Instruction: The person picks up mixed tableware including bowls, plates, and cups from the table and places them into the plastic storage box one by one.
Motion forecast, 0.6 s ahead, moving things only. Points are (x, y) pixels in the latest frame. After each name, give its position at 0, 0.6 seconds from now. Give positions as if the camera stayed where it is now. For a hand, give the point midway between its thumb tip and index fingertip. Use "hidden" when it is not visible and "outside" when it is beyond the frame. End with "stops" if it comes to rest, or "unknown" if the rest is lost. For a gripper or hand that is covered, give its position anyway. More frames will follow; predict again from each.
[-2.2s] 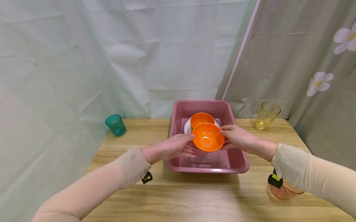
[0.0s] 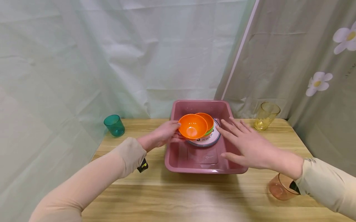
orange plastic bowl: (192, 127) (198, 113)
left hand: (177, 125) (182, 111)

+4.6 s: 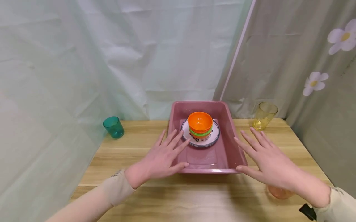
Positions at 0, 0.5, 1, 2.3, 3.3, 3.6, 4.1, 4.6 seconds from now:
translucent pink cup: (280, 193) (280, 193) (280, 193) (280, 193) (280, 183) (279, 182) (279, 176) (275, 161)
left hand: (183, 152) (182, 162) (188, 166) (244, 203) (244, 207) (244, 208) (242, 202) (230, 180)
right hand: (230, 153) (227, 163) (233, 158) (297, 173) (276, 188) (275, 187) (274, 180) (271, 165)

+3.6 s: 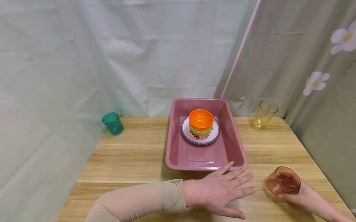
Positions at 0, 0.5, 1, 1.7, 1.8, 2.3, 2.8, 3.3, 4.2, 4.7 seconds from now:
translucent pink cup: (283, 181) (283, 175) (282, 160) (251, 138) (244, 136) (219, 130) (214, 131) (209, 132) (207, 133) (205, 136)
left hand: (246, 205) (243, 200) (232, 178) (197, 147) (192, 143) (177, 131) (186, 125) (201, 128) (201, 133) (199, 134)
right hand: (274, 185) (274, 179) (272, 163) (238, 143) (232, 141) (209, 136) (205, 137) (201, 137) (199, 140) (206, 142)

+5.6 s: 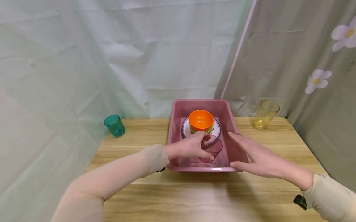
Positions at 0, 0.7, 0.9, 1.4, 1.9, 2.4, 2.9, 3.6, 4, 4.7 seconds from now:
translucent pink cup: (211, 149) (220, 151) (222, 151) (225, 153) (225, 153) (225, 155) stops
left hand: (206, 149) (214, 153) (216, 153) (219, 155) (220, 156) (219, 155) (221, 149) (205, 150) unknown
right hand: (224, 148) (231, 150) (232, 150) (234, 151) (236, 156) (234, 157) (235, 157) (237, 155) (234, 155) (244, 146)

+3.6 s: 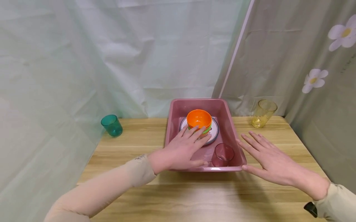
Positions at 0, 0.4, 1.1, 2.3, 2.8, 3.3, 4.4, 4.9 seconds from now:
right hand: (235, 155) (233, 155) (242, 146) (260, 128) (265, 122) (264, 118) (261, 113) (259, 118)

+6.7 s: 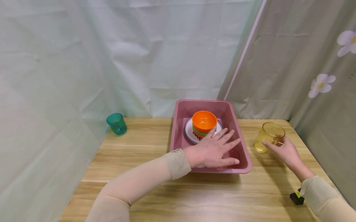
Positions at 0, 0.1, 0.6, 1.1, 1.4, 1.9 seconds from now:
translucent yellow cup: (269, 138) (269, 137) (270, 137) (270, 137) (273, 135) (273, 128)
right hand: (265, 139) (265, 139) (255, 145) (258, 142) (261, 140) (261, 133)

